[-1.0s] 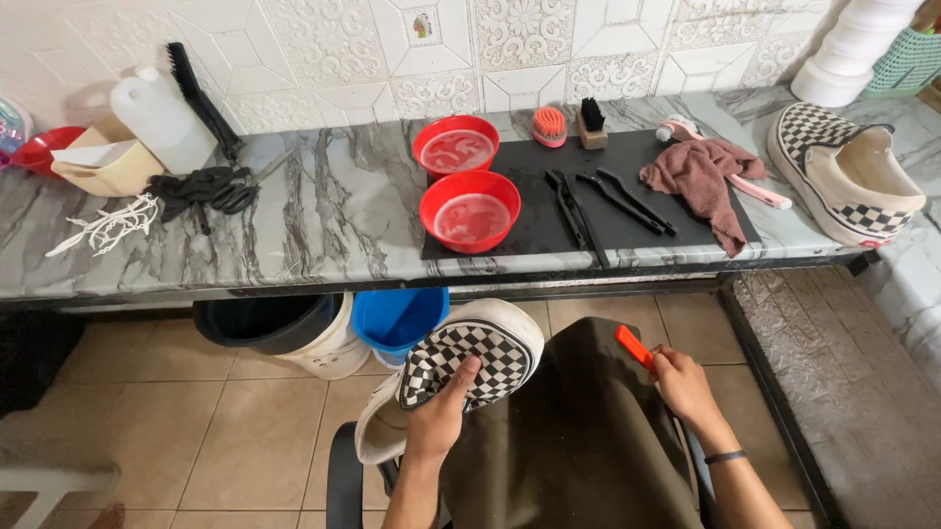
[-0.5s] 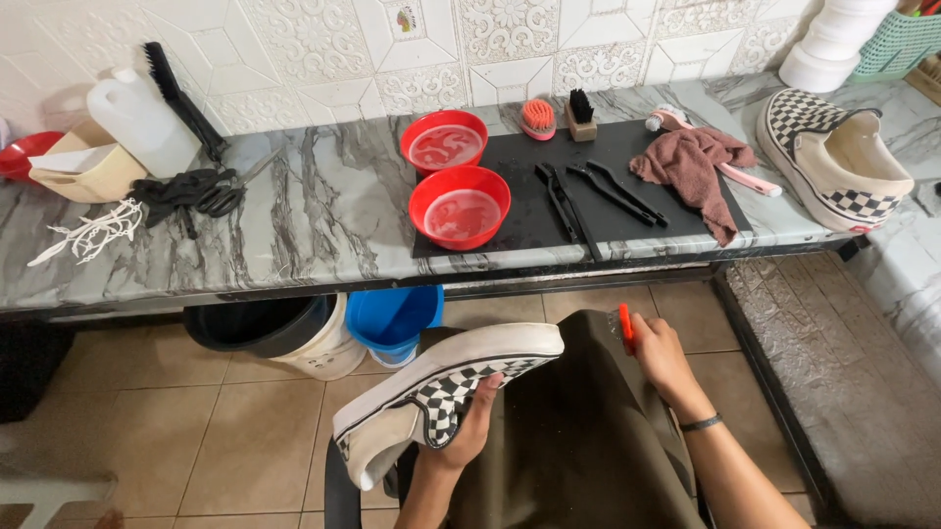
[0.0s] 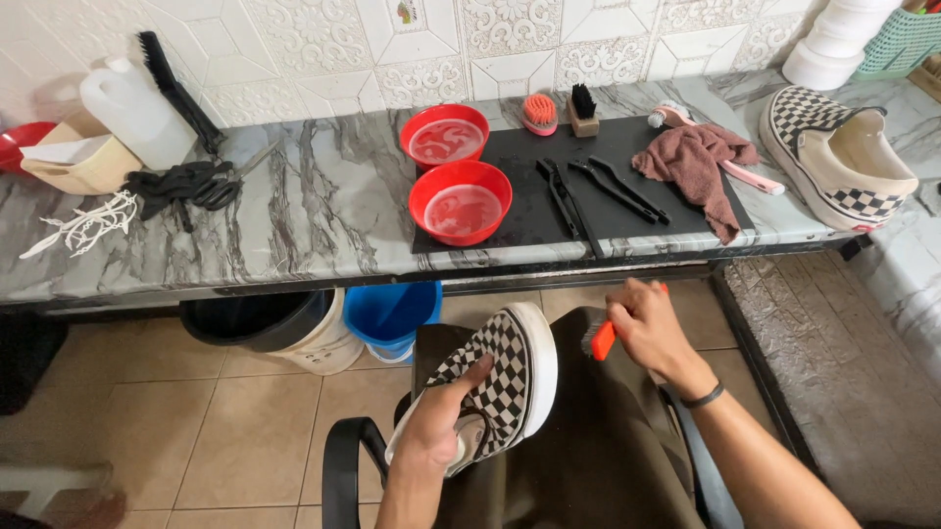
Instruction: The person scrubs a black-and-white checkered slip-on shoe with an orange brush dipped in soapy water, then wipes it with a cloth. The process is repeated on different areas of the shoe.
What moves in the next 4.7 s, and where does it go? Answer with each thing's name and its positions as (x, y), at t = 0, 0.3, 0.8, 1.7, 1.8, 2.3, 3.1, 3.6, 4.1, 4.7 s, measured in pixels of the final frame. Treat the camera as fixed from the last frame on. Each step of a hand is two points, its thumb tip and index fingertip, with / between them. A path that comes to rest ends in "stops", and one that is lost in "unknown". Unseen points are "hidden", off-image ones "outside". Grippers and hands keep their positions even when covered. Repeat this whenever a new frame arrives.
black-and-white checkered slip-on shoe: (482, 391) (481, 391) (466, 390) (465, 393) (464, 388) (473, 379) (482, 390) (478, 398) (486, 395) (476, 379)
long-handled orange brush: (625, 320) (618, 284) (584, 236) (631, 278) (596, 325) (631, 283) (629, 277) (601, 299) (631, 257) (591, 226)
left hand: (485, 360)/(495, 363) (500, 367)/(504, 378) (495, 365)/(491, 363) (499, 360)/(489, 341) (501, 362)/(488, 337) (488, 362)/(475, 340) (504, 370)/(500, 367) (505, 373)/(505, 384) (510, 377)/(509, 378) (479, 354)/(483, 347)
right hand: (616, 308)/(635, 324) (602, 282)/(629, 288) (549, 269)/(585, 262) (621, 262)/(642, 285) (603, 287)/(618, 313) (620, 271)/(637, 298) (612, 262)/(634, 289) (575, 280)/(608, 298) (606, 251)/(634, 278) (584, 201)/(592, 224)

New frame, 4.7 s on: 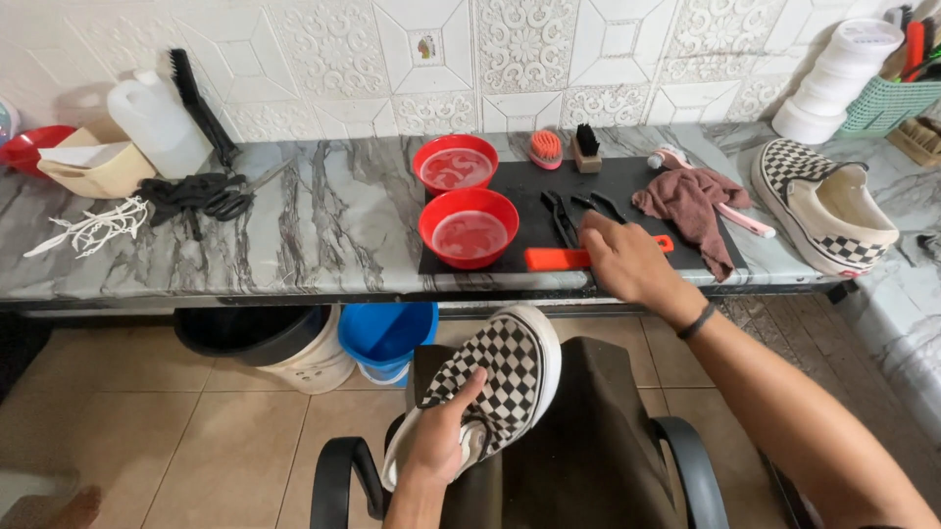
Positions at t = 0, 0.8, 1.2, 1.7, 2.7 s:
black-and-white checkered slip-on shoe: (478, 397) (413, 379) (393, 407) (416, 412) (413, 415)
long-handled orange brush: (595, 254) (494, 159) (510, 154) (515, 209) (516, 210)
left hand: (484, 372)/(485, 367) (409, 372)/(397, 364) (395, 394)/(398, 387) (427, 402)/(415, 377) (412, 395)/(393, 373)
right hand: (590, 230)/(596, 252) (508, 169)/(493, 161) (517, 167)/(503, 154) (529, 212)/(505, 209) (532, 215)/(507, 206)

